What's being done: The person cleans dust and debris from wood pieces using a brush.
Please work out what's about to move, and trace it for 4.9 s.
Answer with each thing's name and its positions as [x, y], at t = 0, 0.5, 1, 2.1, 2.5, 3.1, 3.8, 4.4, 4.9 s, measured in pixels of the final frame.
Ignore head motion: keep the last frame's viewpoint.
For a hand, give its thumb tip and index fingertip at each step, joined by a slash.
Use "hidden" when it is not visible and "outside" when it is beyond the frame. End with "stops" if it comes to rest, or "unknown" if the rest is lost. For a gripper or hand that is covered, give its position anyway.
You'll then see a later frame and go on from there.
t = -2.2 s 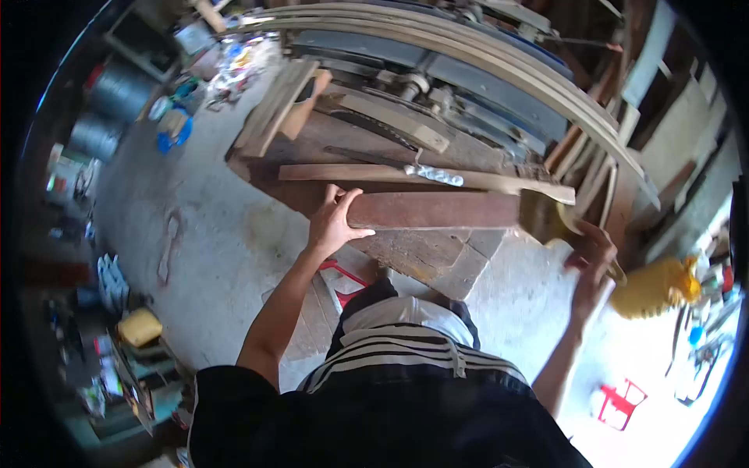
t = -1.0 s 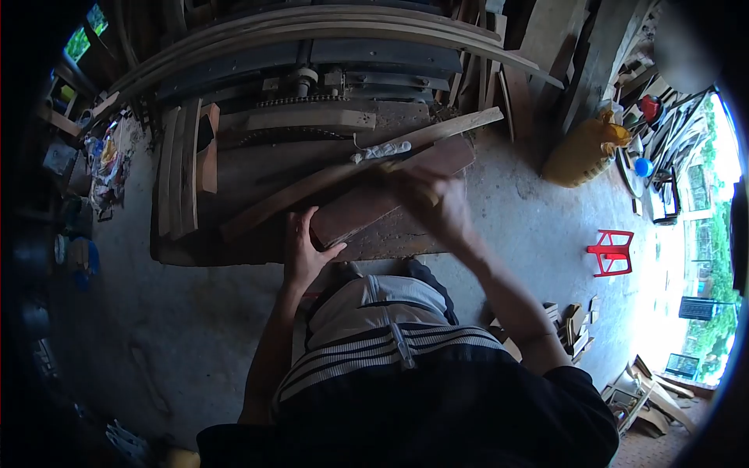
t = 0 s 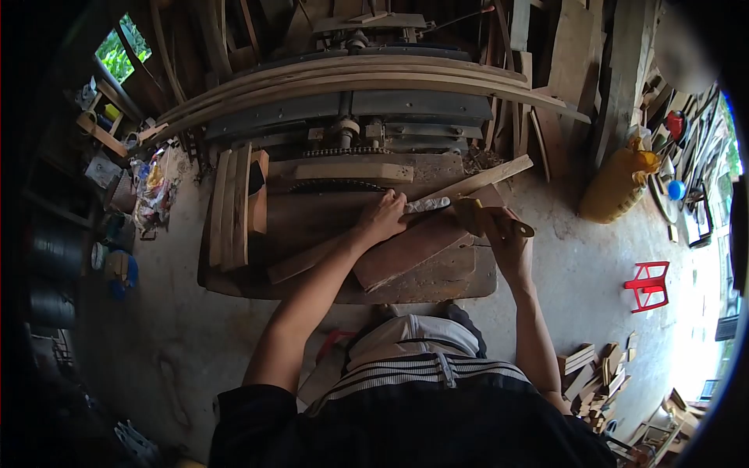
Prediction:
reddish-brown wooden plank: [424, 241] [424, 241] [424, 241] [424, 241] [427, 234] [430, 218] [428, 224] [433, 221] [431, 212]
yellow-handled paintbrush: [486, 219] [489, 219] [491, 211] [425, 231] [499, 191] [480, 212] [517, 201] [522, 201] [519, 195]
long pale wooden strip: [404, 213] [367, 141] [385, 108] [383, 95] stops
knife with white wrapped handle: [412, 207] [390, 132] [385, 106] [367, 94] stops
left hand: [403, 225]/[399, 202] [388, 155]/[379, 131] [382, 113]/[382, 99] [376, 303]/[349, 250] [377, 275]/[359, 238] [384, 263]/[365, 222] [383, 264]/[364, 224] [389, 265]/[368, 224] [368, 242]/[359, 234]
right hand: [487, 218]/[487, 210] [489, 221]/[489, 213] [489, 218]/[492, 212] [425, 246]/[419, 218] [492, 199]/[488, 192] [477, 224]/[480, 215] [510, 203]/[505, 197] [513, 210]/[512, 198] [516, 199]/[517, 185]

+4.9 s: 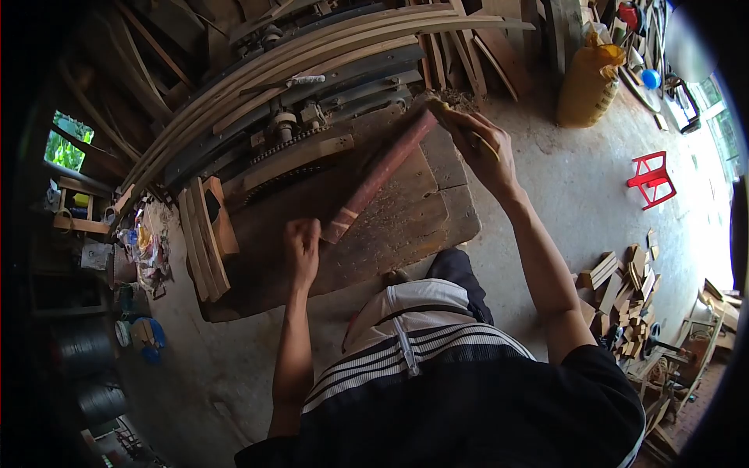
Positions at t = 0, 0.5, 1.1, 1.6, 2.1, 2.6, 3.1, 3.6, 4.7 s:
reddish-brown wooden plank: [380, 173] [384, 164] [356, 197] [354, 196] [349, 203] [348, 206] [357, 190] stops
yellow-handled paintbrush: [456, 123] [364, 211] [436, 123] [338, 220] [427, 158] [392, 181] [319, 260] [417, 127] [392, 184]
left hand: [324, 226]/[317, 221] [338, 236]/[320, 221] [325, 254]/[313, 234] [331, 265]/[296, 237] stops
right hand: [454, 129]/[450, 112] [368, 229]/[348, 214] [431, 127]/[425, 112] [354, 225]/[339, 216] [422, 170]/[406, 152] [397, 182]/[388, 176] [337, 273]/[314, 256] [413, 139]/[399, 125] [397, 193]/[388, 186]

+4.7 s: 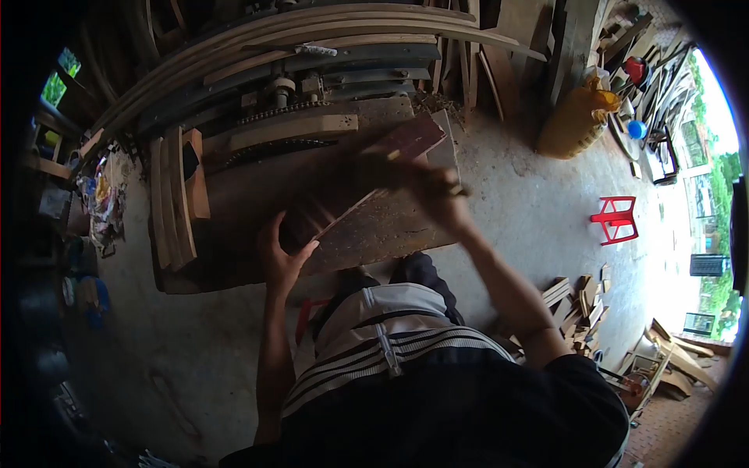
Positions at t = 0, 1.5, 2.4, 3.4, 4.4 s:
reddish-brown wooden plank: [365, 175] [357, 163] [351, 178] [350, 172] [366, 163]
yellow-handled paintbrush: [404, 174] [457, 99] [457, 123] [363, 202] [411, 154]
left hand: [313, 243]/[283, 212] [319, 235]/[296, 220] [307, 245]/[290, 227] [307, 251]/[281, 216] [323, 227]/[292, 186]
right hand: [407, 185]/[398, 175] [444, 106]/[438, 95] [450, 125]/[446, 114] [371, 220]/[354, 197] [410, 173]/[401, 151]

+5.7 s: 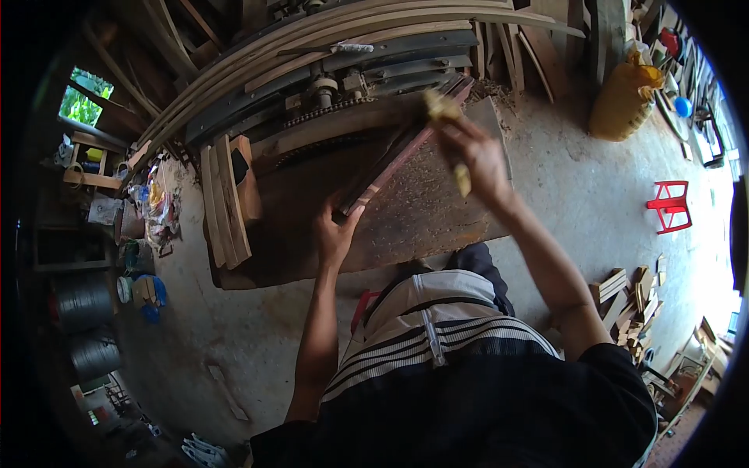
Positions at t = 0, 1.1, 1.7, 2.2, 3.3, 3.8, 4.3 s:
reddish-brown wooden plank: [404, 146] [410, 138] [413, 154] [421, 146] [407, 160] [410, 157] [416, 150]
yellow-handled paintbrush: [448, 129] [371, 198] [493, 124] [378, 200] [481, 128] [440, 139] [349, 227]
left hand: [362, 208]/[347, 191] [356, 211]/[344, 197] [356, 206]/[343, 197] [361, 225]/[333, 192] [366, 225]/[337, 192] [364, 224]/[335, 193] [355, 222]/[334, 198]
right hand: [444, 150]/[434, 130] [397, 219]/[377, 201] [487, 132]/[481, 115] [392, 223]/[377, 205] [480, 137]/[470, 116] [444, 149]/[430, 143] [356, 246]/[338, 223]

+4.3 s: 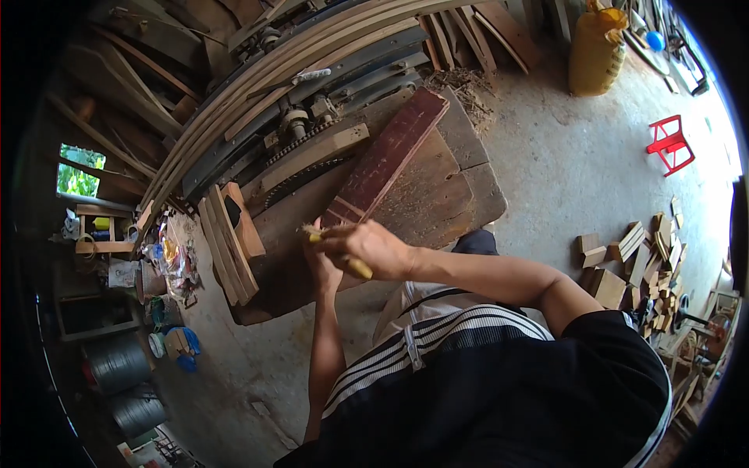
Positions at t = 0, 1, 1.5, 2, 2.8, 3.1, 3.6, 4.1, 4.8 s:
reddish-brown wooden plank: [387, 158] [372, 165] [377, 151] [370, 168] [379, 183] [380, 174] [386, 164] [381, 160] [461, 140]
yellow-handled paintbrush: [330, 247] [375, 149] [351, 232] [424, 88] [437, 108] [434, 111] [368, 206] [385, 209] [610, 167]
left hand: [345, 239]/[321, 222] [351, 229]/[334, 221] [351, 232]/[335, 220] [354, 230]/[334, 218] [339, 232]/[335, 224] [350, 233]/[323, 219] [359, 242]/[328, 215] [356, 244]/[323, 217] [586, 156]/[578, 166]
right hand: [340, 262]/[318, 245] [377, 165]/[369, 160] [366, 249]/[342, 238] [416, 93]/[405, 81] [429, 111]/[426, 98] [429, 121]/[424, 107] [386, 221]/[374, 214] [398, 225]/[382, 210] [607, 180]/[610, 164]

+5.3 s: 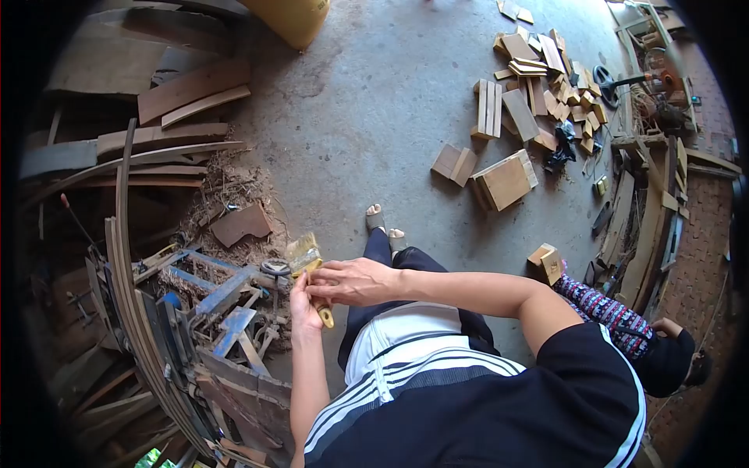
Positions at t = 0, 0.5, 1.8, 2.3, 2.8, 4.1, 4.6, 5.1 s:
yellow-handled paintbrush: [312, 274] [297, 215] [339, 100] outside outside [387, 95] [374, 235] [355, 401]
square wooden board: hidden [518, 63] [518, 63] [518, 63] [518, 63] [422, 32] [271, 144] [250, 358]
left hand: [300, 271]/[312, 270] [302, 208]/[312, 208] [349, 99]/[350, 104] outside/[414, 5] outside [403, 95]/[402, 108] [382, 222]/[392, 217] [347, 392]/[349, 383]
right hand: [334, 301]/[310, 289] [410, 169]/[405, 165] [457, 59]/[452, 62] [500, 48]/[507, 57] [520, 47]/[524, 42] [443, 8]/[441, 5] [260, 117]/[257, 116] [199, 373]/[210, 359]

